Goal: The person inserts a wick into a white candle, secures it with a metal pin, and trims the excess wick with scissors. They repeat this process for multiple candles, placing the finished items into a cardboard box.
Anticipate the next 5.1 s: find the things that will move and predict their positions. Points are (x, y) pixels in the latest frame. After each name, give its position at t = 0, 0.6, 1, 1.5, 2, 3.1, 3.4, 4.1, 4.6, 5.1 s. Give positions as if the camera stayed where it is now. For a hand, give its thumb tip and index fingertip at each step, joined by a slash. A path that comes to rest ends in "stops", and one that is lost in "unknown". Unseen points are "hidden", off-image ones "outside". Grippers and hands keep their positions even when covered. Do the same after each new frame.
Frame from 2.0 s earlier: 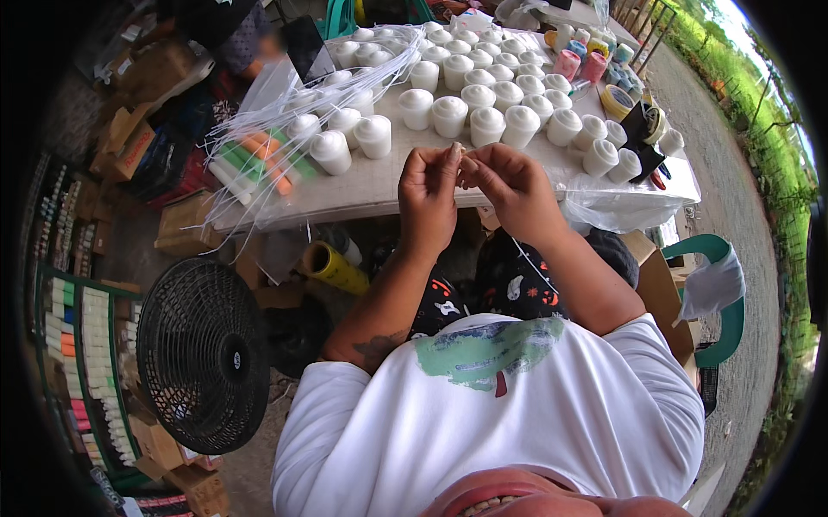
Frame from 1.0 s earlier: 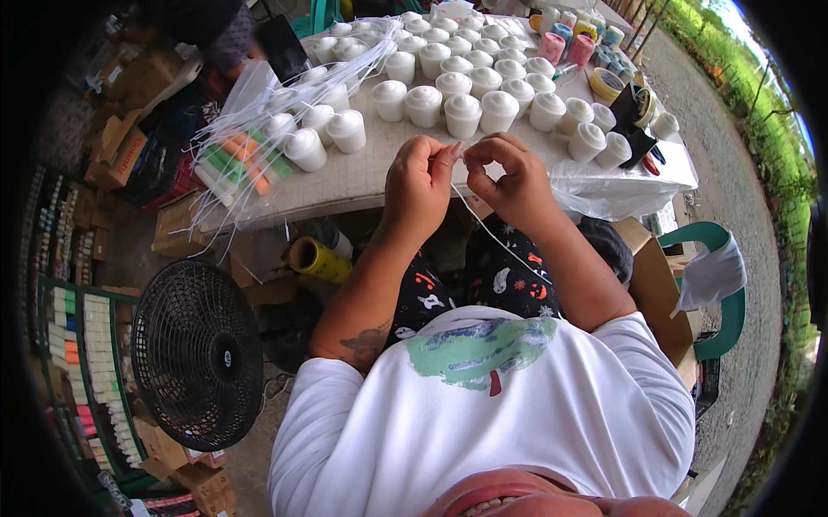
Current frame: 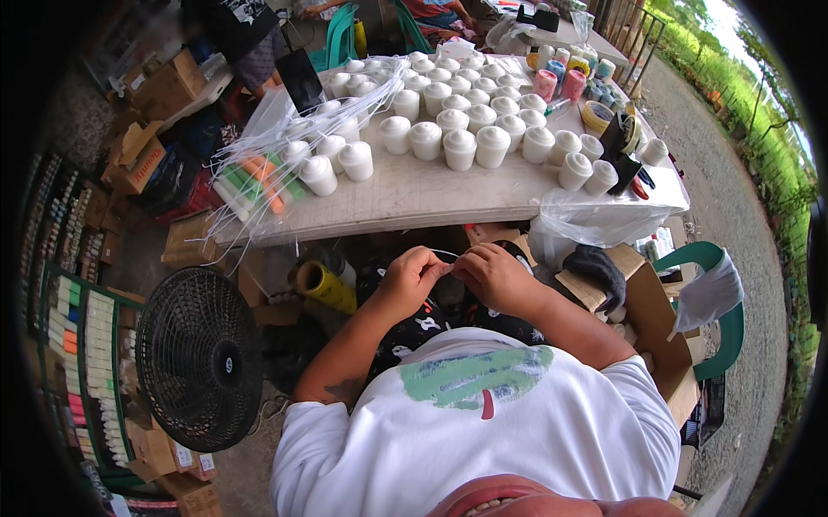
long white wick: (445, 252) (443, 257) (452, 263) (406, 237) (430, 202) (474, 190) (479, 191) (572, 257) (474, 268) (448, 270)
left hand: (445, 267)/(438, 267) (439, 270)/(432, 272) (439, 270)/(437, 277) (276, 213)/(288, 219) (286, 198)/(291, 189) (408, 188)/(400, 172) (384, 215)/(377, 198) (414, 252)/(411, 249) (360, 297)/(354, 296) (376, 318)/(374, 317)
right hand: (462, 278)/(460, 271) (464, 283)/(467, 277) (449, 279)/(452, 264) (519, 269)/(508, 268) (600, 222)/(593, 222) (584, 195)/(585, 195) (597, 211)/(595, 210) (742, 269)/(742, 265) (628, 278)/(631, 270) (715, 299)/(708, 302)

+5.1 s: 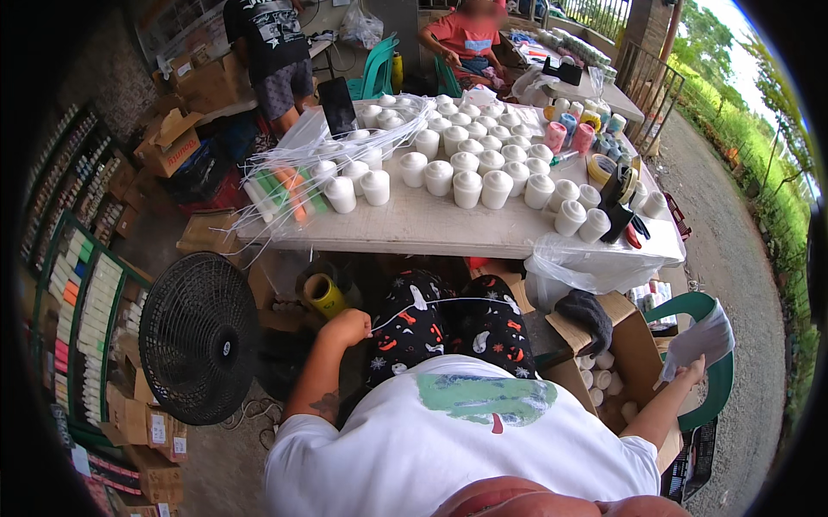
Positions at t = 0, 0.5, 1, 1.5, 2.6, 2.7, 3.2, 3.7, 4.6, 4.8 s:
long white wick: (442, 300) (430, 312) (429, 317) hidden (466, 301) (466, 301) (466, 301) (472, 299) (489, 249) (525, 241)
white cloth: (699, 341) (698, 341) (714, 325) (617, 356) (476, 387) (473, 387) (686, 235) (704, 341) (694, 323) (694, 323)
left hand: (369, 334)/(367, 333) (346, 355)/(345, 350) (375, 319)/(378, 298) (552, 316)/(583, 249) outside/(373, 501) outside/(362, 511) (462, 285)/(462, 269) (416, 305)/(417, 307) (446, 289)/(455, 295) (460, 306)/(467, 304)
right hand: (702, 351)/(695, 355) (685, 352)/(678, 355) (727, 329)/(727, 320) (678, 394)/(672, 374) (709, 416)/(682, 427) (712, 410)/(685, 422) (780, 262)/(772, 227) (698, 379)/(692, 374) (557, 192)/(533, 188) (593, 184)/(565, 176)

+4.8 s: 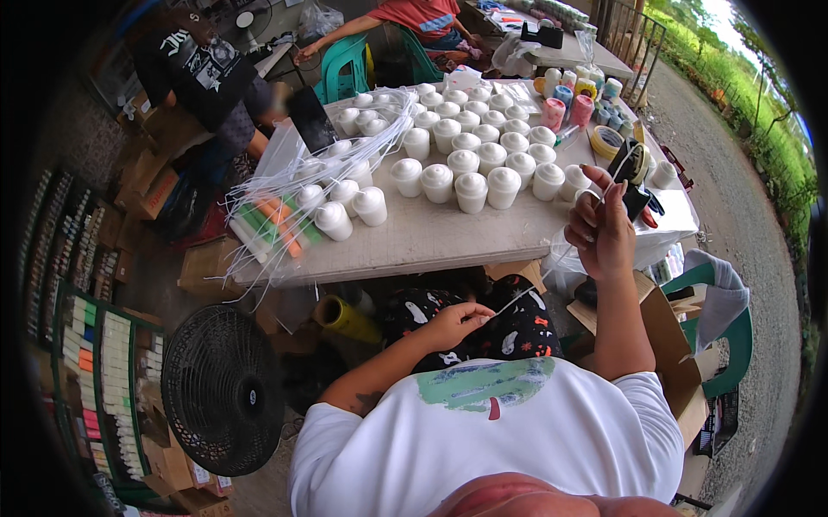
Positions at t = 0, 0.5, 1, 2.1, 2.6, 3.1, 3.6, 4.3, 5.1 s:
long white wick: (550, 271) (540, 250) (530, 252) (508, 235) (508, 236) (512, 242) (455, 199) (455, 239) (463, 218)
white candle: hidden hidden hidden hidden hidden (359, 104) (408, 209) (417, 222) (438, 221)
left hand: (483, 319)/(490, 314) outside (236, 516)/outside (376, 125)/(383, 113) (362, 141)/(370, 112) (353, 118)/(365, 88) (362, 188)/(422, 189) (366, 201)/(409, 190) (411, 206)/(420, 198)
right hand: (615, 183)/(582, 174) (536, 228)/(518, 231) (518, 238)/(505, 244) (507, 238)/(501, 242) (507, 236)/(499, 241) (503, 235)/(496, 238) (489, 230)/(484, 220) (494, 253)/(491, 245) (490, 240)/(486, 230)

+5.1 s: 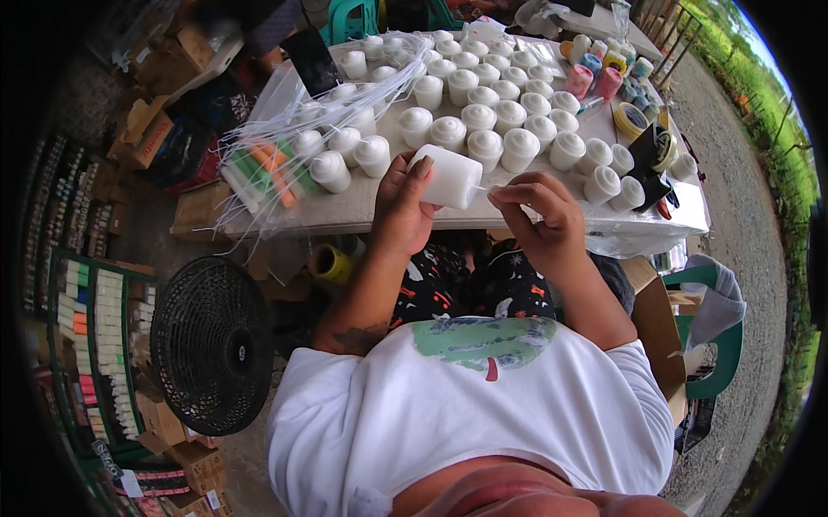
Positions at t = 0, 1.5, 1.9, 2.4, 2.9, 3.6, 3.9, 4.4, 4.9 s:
long white wick: (486, 190) (410, 256) (450, 277) hidden hidden hidden hidden hidden hidden
white candle: (448, 177) (526, 214) (504, 231) (497, 221) (499, 221) (478, 211) (459, 214) (472, 223) (477, 221)
dark-handled scissors: hidden hidden hidden hidden hidden (598, 216) (575, 198) (578, 209) (595, 209)
left hand: (420, 159)/(430, 149) (314, 294)/(328, 300) (457, 268)/(450, 183) (491, 261)/(491, 210) (496, 268)/(490, 207) (491, 232)/(481, 191) (475, 231)/(466, 190) (489, 238)/(483, 196) (491, 235)/(484, 195)
right hand: (504, 204)/(500, 194) (533, 245)/(535, 192) (498, 259)/(499, 205) (687, 177)/(685, 169) (661, 186)/(663, 190) (559, 252)/(564, 218) (522, 251)/(528, 210) (551, 250)/(562, 218) (537, 253)/(546, 221)

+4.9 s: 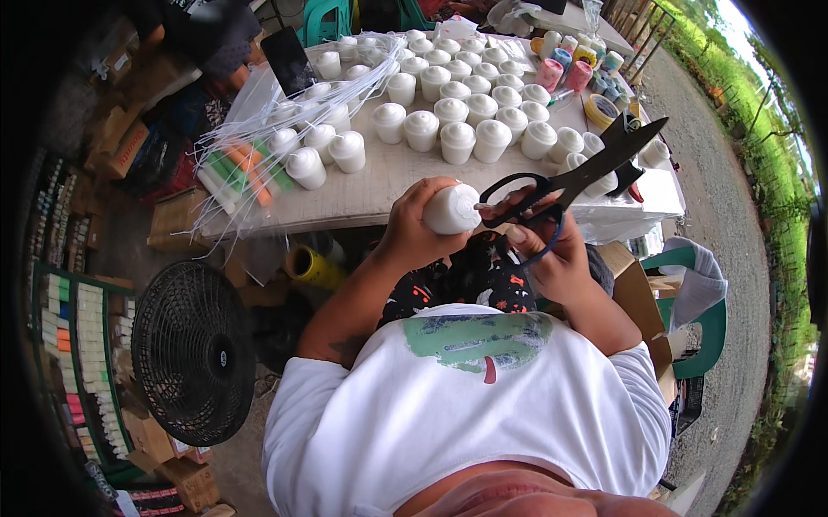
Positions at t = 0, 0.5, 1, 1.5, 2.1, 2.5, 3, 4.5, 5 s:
long white wick: hidden (338, 279) (366, 220) (357, 225) (369, 224) (374, 237) (425, 222) (456, 256) (578, 233)
white candle: (452, 209) (387, 190) (420, 130) stops
dark-handled scissors: (567, 189) (540, 204) (459, 234) (417, 203) (432, 195) (446, 182) (522, 192) (508, 180) (508, 180)
left hand: (466, 227)/(457, 187) (371, 208)/(368, 174) (378, 171)/(371, 156) (377, 154)/(370, 153) (381, 156)/(377, 157) (381, 174)/(375, 175) (415, 182)/(412, 184) (314, 265)/(296, 259) (337, 57)/(327, 47)
right hand: (513, 236)/(520, 204) (523, 245)/(517, 222) (470, 245)/(452, 272) (427, 193)/(413, 236) (454, 189)/(433, 240) (442, 196)/(451, 218) (548, 210)/(546, 185) (552, 241)/(544, 233) (617, 232)/(609, 224)

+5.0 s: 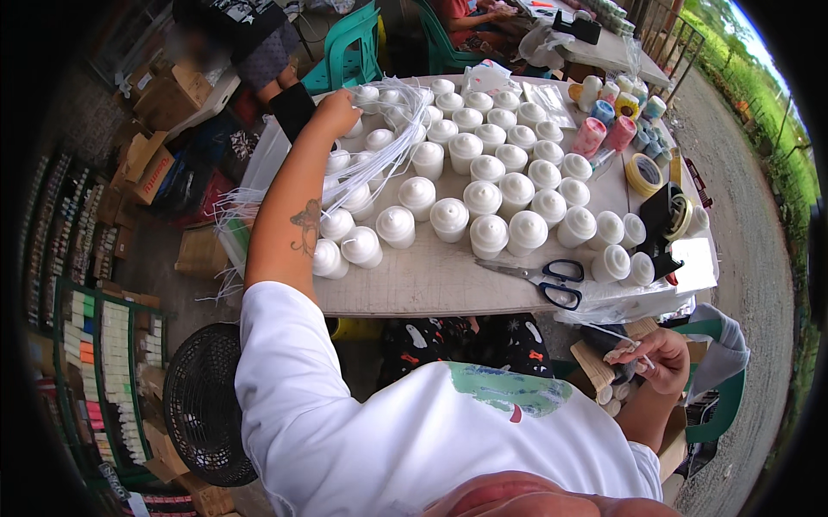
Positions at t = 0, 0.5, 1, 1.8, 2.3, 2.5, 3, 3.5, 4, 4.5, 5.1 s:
long white wick: (605, 332) (564, 244) (561, 270) stops
white candle: (352, 124) (344, 114) (368, 85) (507, 300) (538, 330) (575, 343) (629, 365) (638, 366) (640, 368) (627, 343) (600, 338)
utility knife: hidden hidden hidden (705, 284) (599, 347) (622, 355) (640, 377) (648, 381) (649, 384) (648, 369) (623, 357)
left hand: (359, 112)/(347, 99) (355, 124)/(343, 104) (357, 75)/(353, 70) (513, 322)/(505, 279) (541, 329)/(548, 301) (584, 337)/(591, 318) (639, 359)/(646, 349) (653, 357)/(653, 350) (656, 357)/(654, 350) (634, 313)/(637, 325) (598, 313)/(611, 328)
right hand: (641, 363)/(635, 355) (611, 96)/(596, 67) (692, 314)/(690, 304) (706, 295)/(699, 280) (592, 366)/(595, 337) (616, 370)/(625, 348) (642, 388)/(646, 380) (645, 394)/(652, 386) (649, 395)/(654, 393) (644, 381)/(650, 379) (619, 363)/(625, 361)

